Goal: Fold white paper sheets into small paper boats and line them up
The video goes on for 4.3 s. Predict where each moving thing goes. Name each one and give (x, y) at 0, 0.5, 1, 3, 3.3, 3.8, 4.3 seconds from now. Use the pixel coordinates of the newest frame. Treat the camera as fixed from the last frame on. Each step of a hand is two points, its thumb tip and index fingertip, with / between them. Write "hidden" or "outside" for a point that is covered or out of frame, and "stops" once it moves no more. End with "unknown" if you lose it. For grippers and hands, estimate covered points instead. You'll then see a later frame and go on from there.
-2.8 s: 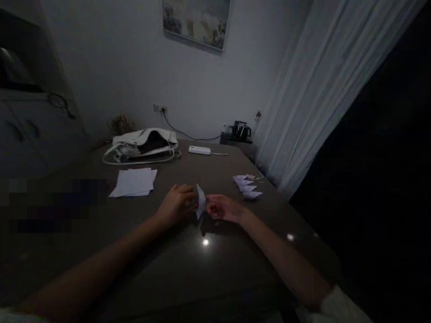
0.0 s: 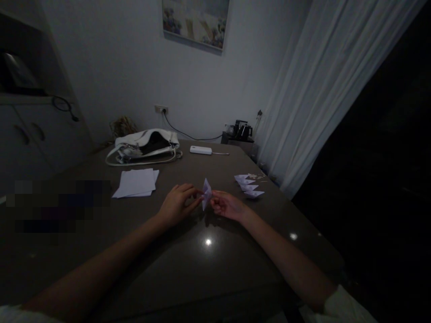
small white paper boat: (206, 195) (208, 190) (210, 196) hidden (259, 201) stops
left hand: (202, 199)/(203, 196) (202, 204)/(203, 200) (197, 201)/(200, 201) (201, 206)/(205, 204) (201, 206)/(204, 204) (188, 198)/(192, 197) (144, 191)/(140, 183)

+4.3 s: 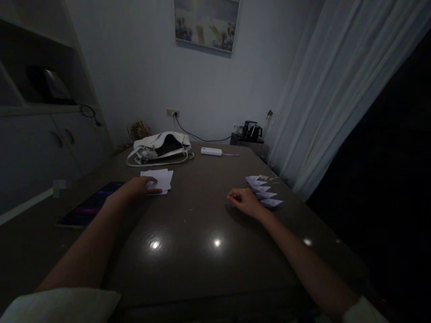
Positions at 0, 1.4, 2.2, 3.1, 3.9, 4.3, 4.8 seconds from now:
white paper sheet: (158, 180) (219, 201) (228, 208) (223, 202) (222, 209) stops
left hand: (161, 190)/(156, 182) (215, 195)/(210, 197) (217, 201)/(217, 195) (214, 201)/(211, 195) (215, 201)/(213, 203) stops
right hand: (229, 198)/(228, 200) (223, 201)/(221, 195) (224, 196)/(219, 190) (225, 199)/(225, 194) (223, 201)/(220, 197) stops

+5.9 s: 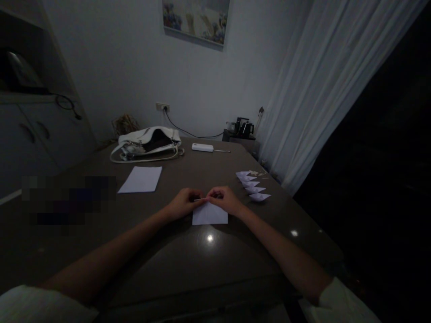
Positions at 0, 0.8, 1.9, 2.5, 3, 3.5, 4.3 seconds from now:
white paper sheet: (210, 212) (201, 204) (196, 197) (206, 184) (201, 212) (197, 211) (199, 227)
left hand: (207, 200)/(204, 206) (199, 193)/(193, 198) (196, 185)/(193, 195) (198, 186)/(196, 187) (203, 197)/(204, 196) (201, 191)/(196, 193) (206, 201)/(203, 206)
right hand: (206, 199)/(207, 200) (215, 190)/(215, 193) (210, 210)/(206, 180) (216, 188)/(217, 191) (210, 198)/(210, 197) (209, 199)/(211, 200) (205, 206)/(208, 207)

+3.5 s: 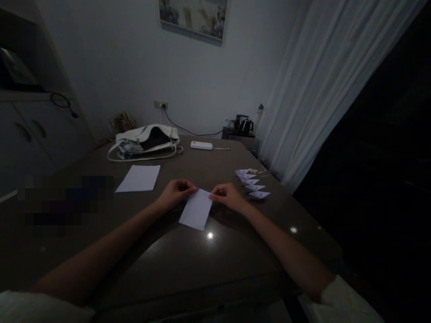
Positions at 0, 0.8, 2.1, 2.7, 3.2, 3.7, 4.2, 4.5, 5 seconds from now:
white paper sheet: (197, 209) (198, 225) (212, 194) (200, 198) (195, 205) (202, 202) (202, 200) stops
left hand: (200, 189)/(195, 191) (206, 199)/(202, 204) (198, 190)/(193, 197) (193, 182)/(191, 186) (200, 194)/(200, 189) (204, 192)/(204, 198) (203, 198)/(204, 194) (203, 196)/(205, 193) (203, 194)/(204, 191)
right hand: (208, 198)/(211, 199) (204, 204)/(207, 206) (220, 180)/(223, 184) (215, 187)/(212, 184) (209, 202)/(207, 206) (207, 198)/(213, 200) (210, 192)/(210, 193) (209, 193)/(212, 194) (209, 189)/(210, 192)

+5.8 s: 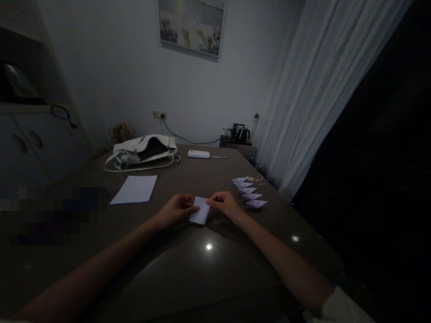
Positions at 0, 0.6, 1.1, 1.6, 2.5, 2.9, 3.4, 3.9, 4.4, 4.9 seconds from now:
white paper sheet: (200, 211) (199, 210) (200, 209) (198, 206) (200, 208) (200, 207) (198, 210) (197, 209) (199, 199) (199, 218)
left hand: (202, 208)/(201, 206) (200, 200)/(197, 203) (200, 199)/(197, 203) (197, 198)/(195, 202) (198, 200)/(198, 202) (200, 198)/(197, 200) (199, 200)/(197, 202) (196, 198)/(193, 202) (194, 197)/(190, 200) (200, 204)/(196, 215)
right hand: (205, 202)/(208, 205) (207, 199)/(207, 200) (208, 198)/(209, 199) (207, 200)/(208, 199) (208, 199)/(211, 199) (204, 203)/(208, 212) (204, 205)/(207, 215) (201, 214)/(204, 224) (208, 200)/(210, 207) (202, 207)/(206, 213)

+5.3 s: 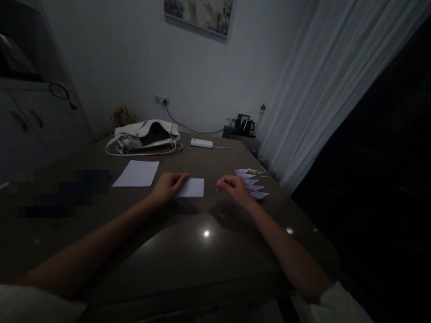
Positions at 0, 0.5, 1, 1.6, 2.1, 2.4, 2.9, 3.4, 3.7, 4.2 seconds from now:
white paper sheet: (192, 188) (197, 205) (213, 181) (202, 200) (197, 193) (202, 195) (208, 193) (195, 186) (200, 201) (204, 186)
left hand: (191, 176)/(184, 190) (202, 195)/(197, 201) (187, 177)/(183, 188) (201, 192)/(199, 197) (196, 187)/(194, 190) (199, 190)/(198, 193) (196, 189)/(195, 192) (185, 184)/(184, 186) (193, 193)/(192, 196) (192, 190)/(193, 187)
right hand: (217, 181)/(216, 187) (205, 197)/(206, 200) (223, 178)/(222, 182) (205, 193)/(204, 192) (217, 180)/(217, 181) (210, 190)/(210, 191) (214, 185)/(214, 188) (216, 182)/(215, 183) (208, 194)/(209, 197) (214, 185)/(215, 189)

